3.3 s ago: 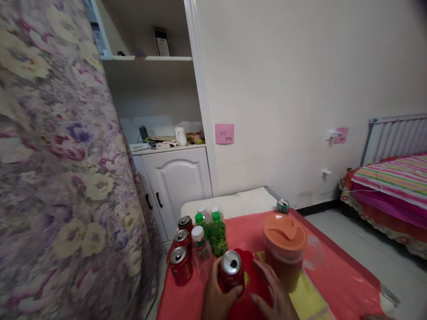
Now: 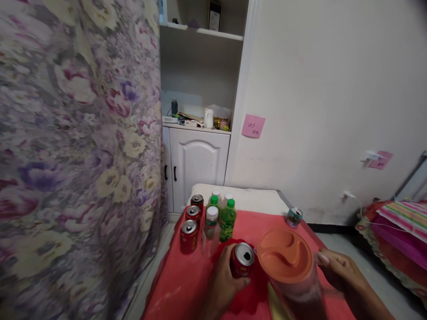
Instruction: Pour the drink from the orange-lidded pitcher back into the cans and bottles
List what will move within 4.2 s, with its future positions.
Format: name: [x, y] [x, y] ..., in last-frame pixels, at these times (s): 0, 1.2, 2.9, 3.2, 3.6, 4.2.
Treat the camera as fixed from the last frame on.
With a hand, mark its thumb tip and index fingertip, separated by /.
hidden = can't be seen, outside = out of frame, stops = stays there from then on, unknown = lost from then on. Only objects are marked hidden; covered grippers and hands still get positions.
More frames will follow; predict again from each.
right hand: [318, 252]/[336, 275] [308, 250]/[329, 269] [312, 248]/[334, 266] stops

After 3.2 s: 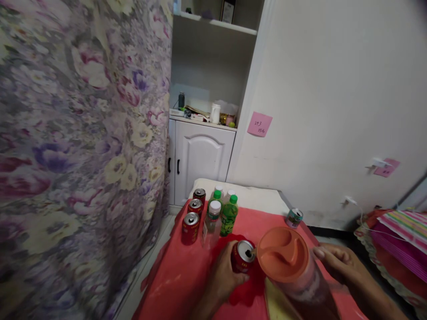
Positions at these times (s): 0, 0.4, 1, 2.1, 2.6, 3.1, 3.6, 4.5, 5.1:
right hand: [314, 247]/[336, 267] [315, 245]/[337, 266] [315, 246]/[338, 267] [313, 245]/[336, 265] [314, 245]/[335, 266] [314, 245]/[335, 264] [312, 245]/[336, 265] [309, 251]/[331, 273] [339, 256]/[352, 282]

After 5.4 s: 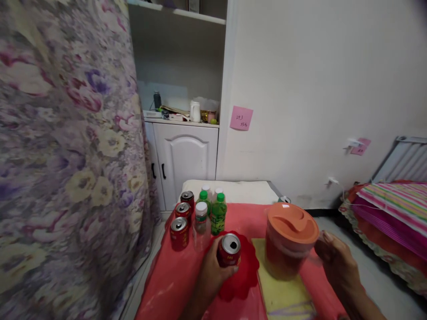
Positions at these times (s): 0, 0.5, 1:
orange-lidded pitcher: [289, 242] [281, 237] [283, 238]
right hand: [324, 233]/[331, 254] [312, 231]/[317, 249] [312, 234]/[308, 246]

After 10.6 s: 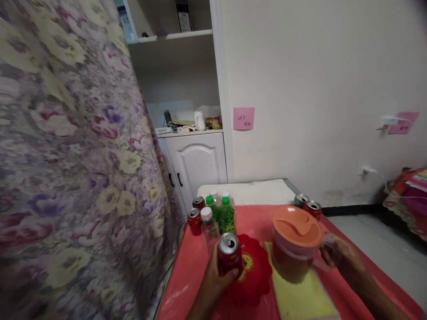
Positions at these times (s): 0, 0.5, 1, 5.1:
orange-lidded pitcher: [295, 243] [292, 243] [288, 244] [284, 269]
red drink can: [230, 255] [230, 254] [230, 254] [235, 263]
left hand: [237, 269]/[227, 237] [239, 270]/[229, 239] [240, 273]/[230, 240] [241, 291]/[236, 249]

